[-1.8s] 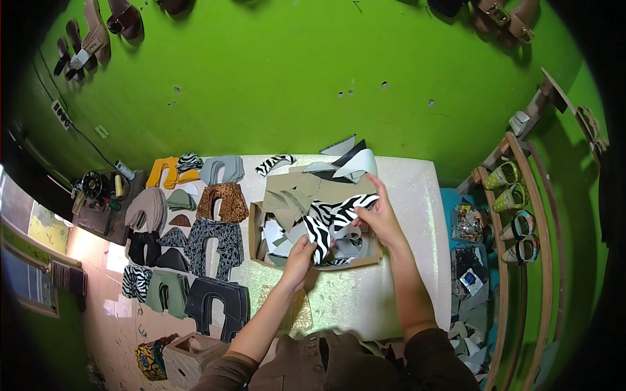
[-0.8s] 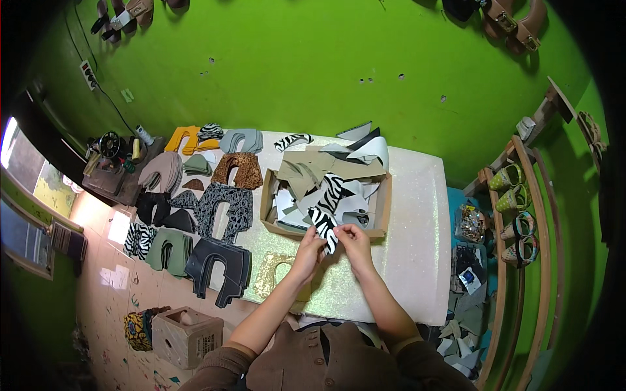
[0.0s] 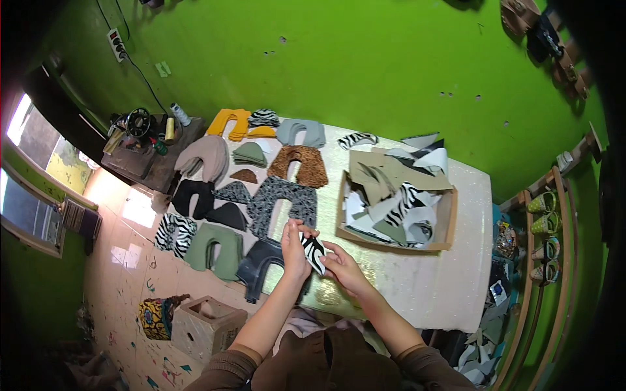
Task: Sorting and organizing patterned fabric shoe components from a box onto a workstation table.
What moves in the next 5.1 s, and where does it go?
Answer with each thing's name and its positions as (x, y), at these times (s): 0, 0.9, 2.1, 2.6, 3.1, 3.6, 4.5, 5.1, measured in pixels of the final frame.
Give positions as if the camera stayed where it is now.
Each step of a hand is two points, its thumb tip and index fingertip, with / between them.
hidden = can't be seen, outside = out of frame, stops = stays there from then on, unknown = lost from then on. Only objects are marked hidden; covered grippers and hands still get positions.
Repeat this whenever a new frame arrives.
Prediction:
small zebra-print half-moon piece: (314, 253) (255, 124) (265, 117) stops
zebra-print U-shaped piece: (404, 203) (404, 203) (404, 203) (404, 203) (404, 203) (404, 203) (404, 210) (427, 202)
zebra-print U-shaped piece: (358, 140) (358, 140) (358, 140) (358, 140) (362, 138) (384, 135) (366, 187) (376, 198)
left hand: (290, 220)/(300, 222) (247, 131)/(246, 121) (299, 131)/(306, 123) (354, 149)/(354, 148) (350, 147)/(352, 141) (378, 143)/(377, 136) (366, 170)/(369, 164) (375, 175)/(384, 177)
right hand: (321, 256)/(319, 245) (265, 125)/(267, 123) (320, 145)/(320, 144) (374, 150)/(374, 151) (369, 150)/(372, 146) (389, 149)/(394, 146) (400, 197)/(407, 186) (429, 203)/(428, 190)

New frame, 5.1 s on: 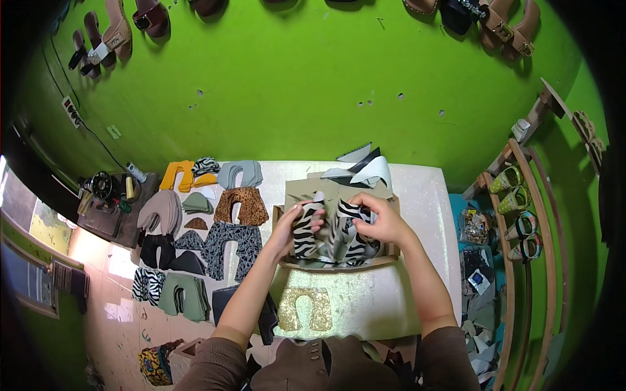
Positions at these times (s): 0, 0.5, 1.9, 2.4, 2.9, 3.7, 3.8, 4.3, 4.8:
zebra-print U-shaped piece: (350, 223) (336, 236) (252, 256) (229, 276) (222, 293) (149, 280) stops
zebra-print U-shaped piece: (306, 227) (312, 254) hidden hidden hidden hidden hidden hidden hidden
left hand: (301, 205)/(313, 204) (317, 224)/(330, 213) (243, 246)/(249, 236) (221, 266)/(227, 258) (214, 298)/(221, 288) (142, 278)/(147, 275) (143, 278)/(146, 275) (152, 283)/(145, 271) (155, 288)/(146, 267)
right hand: (354, 223)/(352, 210) (352, 224)/(349, 211) (281, 251)/(269, 254) (250, 275)/(245, 270) (239, 296)/(240, 285) (167, 278)/(171, 273) (166, 280)/(171, 272) (168, 282)/(170, 273) (162, 288)/(164, 275)

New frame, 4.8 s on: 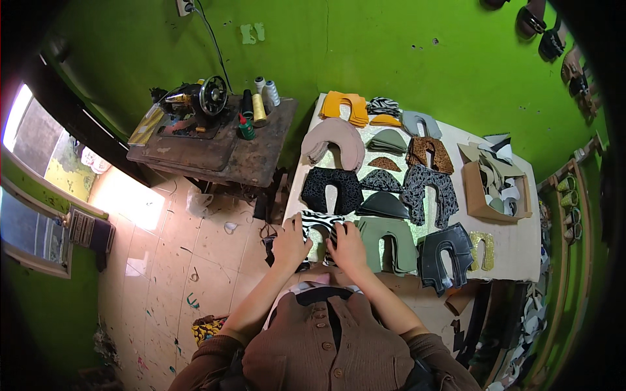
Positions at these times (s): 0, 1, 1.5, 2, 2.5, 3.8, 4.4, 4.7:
left hand: (310, 242)/(297, 214) (313, 228)/(308, 213) (310, 227)/(309, 215) (314, 231)/(306, 206) (320, 236)/(317, 216) (421, 243)/(428, 226) (458, 236)/(460, 215) (485, 204)/(486, 189)
right hand: (329, 241)/(338, 223) (330, 225)/(331, 217) (330, 227)/(330, 216) (325, 232)/(331, 217) (329, 245)/(334, 224) (435, 254)/(441, 229) (464, 237)/(467, 222) (496, 190)/(495, 182)

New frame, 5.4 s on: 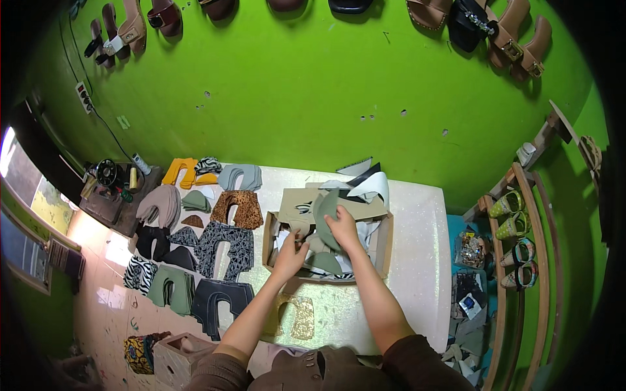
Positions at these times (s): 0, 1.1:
green half-moon fabric piece: (326, 217) (323, 240)
green half-moon fabric piece: (324, 262) (342, 252)
left hand: (307, 244)/(298, 231) (317, 240)/(318, 239)
right hand: (324, 218)/(327, 213) (354, 253)/(355, 247)

